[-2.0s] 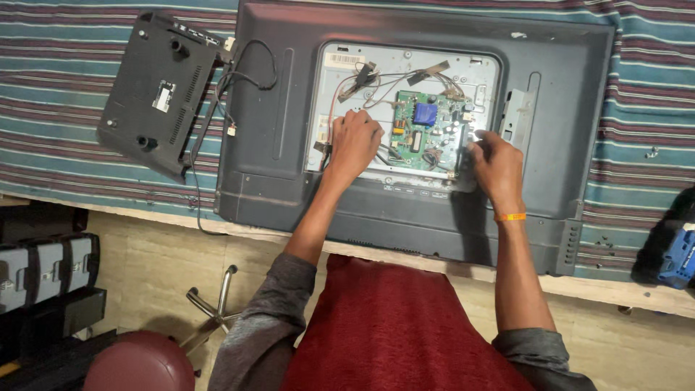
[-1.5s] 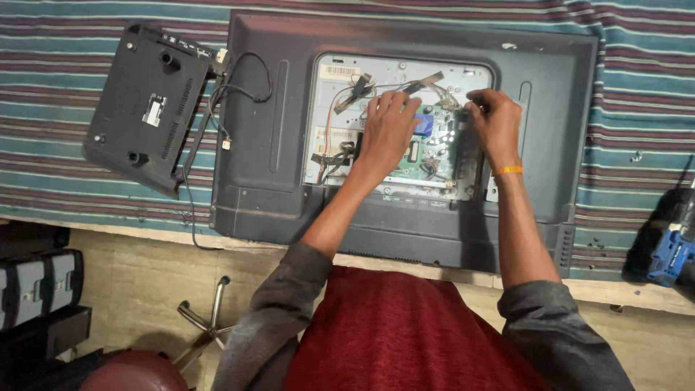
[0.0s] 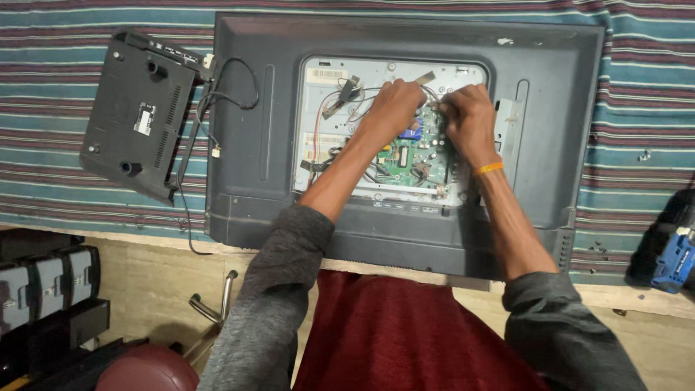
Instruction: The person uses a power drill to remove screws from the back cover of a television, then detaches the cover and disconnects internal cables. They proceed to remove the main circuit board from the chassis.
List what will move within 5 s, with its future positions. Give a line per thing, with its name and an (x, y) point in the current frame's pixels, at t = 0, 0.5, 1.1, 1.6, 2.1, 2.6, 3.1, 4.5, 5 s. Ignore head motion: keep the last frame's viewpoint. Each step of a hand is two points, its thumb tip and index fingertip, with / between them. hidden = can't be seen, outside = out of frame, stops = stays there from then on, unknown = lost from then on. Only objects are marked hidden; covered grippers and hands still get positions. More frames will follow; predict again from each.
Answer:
thin wire bundle with connectors: (432, 95) (431, 94) (428, 89) (430, 90) (430, 90) (433, 92) (434, 93) (425, 86) (417, 87)
small piece of brown tape: (439, 105) (439, 105) (433, 100) (437, 96) (477, 63) stops
right hand: (443, 106)/(444, 102) (447, 104)/(446, 98) (450, 108)/(438, 97) (446, 89)/(449, 86) (485, 68)/(491, 56) (439, 98)/(443, 96) (445, 102)/(447, 96) (460, 97)/(437, 98) (457, 97)/(429, 109)

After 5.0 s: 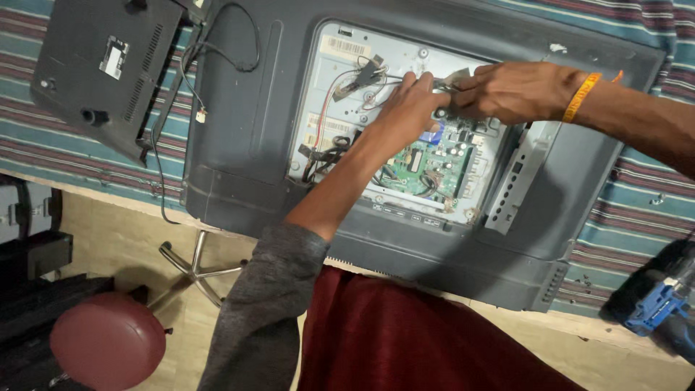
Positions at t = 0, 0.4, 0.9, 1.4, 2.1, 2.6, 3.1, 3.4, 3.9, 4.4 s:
right hand: (489, 110)/(454, 114) (482, 101)/(472, 105) (500, 105)/(476, 111) (473, 110)/(485, 98) (468, 104)/(467, 96) (466, 71)/(466, 62) (476, 108)/(459, 100) (470, 107)/(461, 102) (465, 112)/(461, 98) (460, 113)/(465, 95)

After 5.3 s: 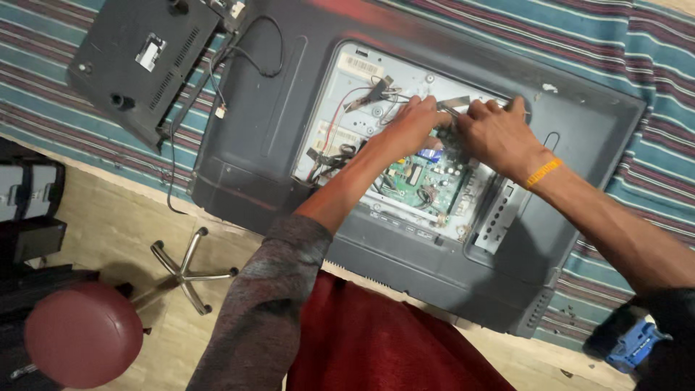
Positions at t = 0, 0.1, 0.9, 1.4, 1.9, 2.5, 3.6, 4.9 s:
left hand: (436, 146)/(449, 125) (434, 146)/(450, 125) (435, 147)/(446, 121) (436, 147)/(445, 120) (436, 147)/(443, 126) (435, 146)/(443, 126) (432, 145)/(441, 123) (436, 128)/(443, 110)
right hand: (465, 137)/(466, 125) (464, 137)/(466, 129) (459, 134)/(464, 133) (461, 147)/(456, 132) (479, 131)/(473, 118) (464, 137)/(471, 131) (457, 128)/(463, 113) (475, 135)/(491, 114)

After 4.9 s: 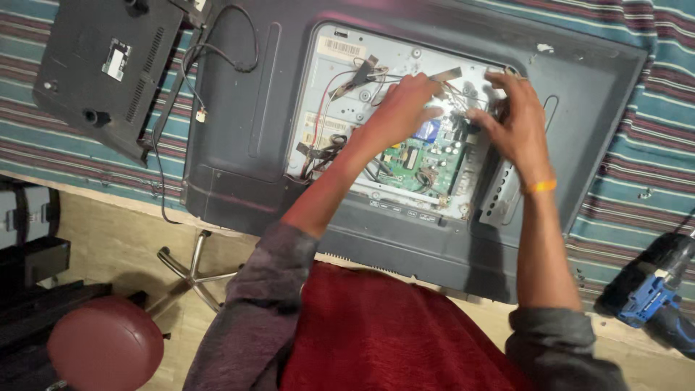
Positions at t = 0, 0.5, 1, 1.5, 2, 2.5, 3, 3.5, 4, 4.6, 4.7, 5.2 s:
green main circuit board: (427, 153) (426, 152) (429, 137) (424, 150) (403, 148) (344, 204) (347, 208) (342, 202) (311, 180) (311, 180) (311, 180) hidden
left hand: (435, 109)/(440, 88) (390, 133)/(385, 134) (387, 114)/(387, 121) (389, 119)/(381, 142) (368, 157)/(366, 141) (299, 243)/(315, 236) (315, 254)/(319, 236) (309, 251)/(313, 235) (267, 289)/(278, 281) (327, 319)/(336, 313) (371, 334)/(381, 328) outside
right hand: (479, 110)/(493, 84) (466, 172)/(477, 159) (475, 160)/(481, 146) (468, 163)/(480, 133) (418, 167)/(410, 143) (315, 286)/(301, 270) (355, 321)/(352, 320) (359, 340)/(357, 333) outside outside outside outside

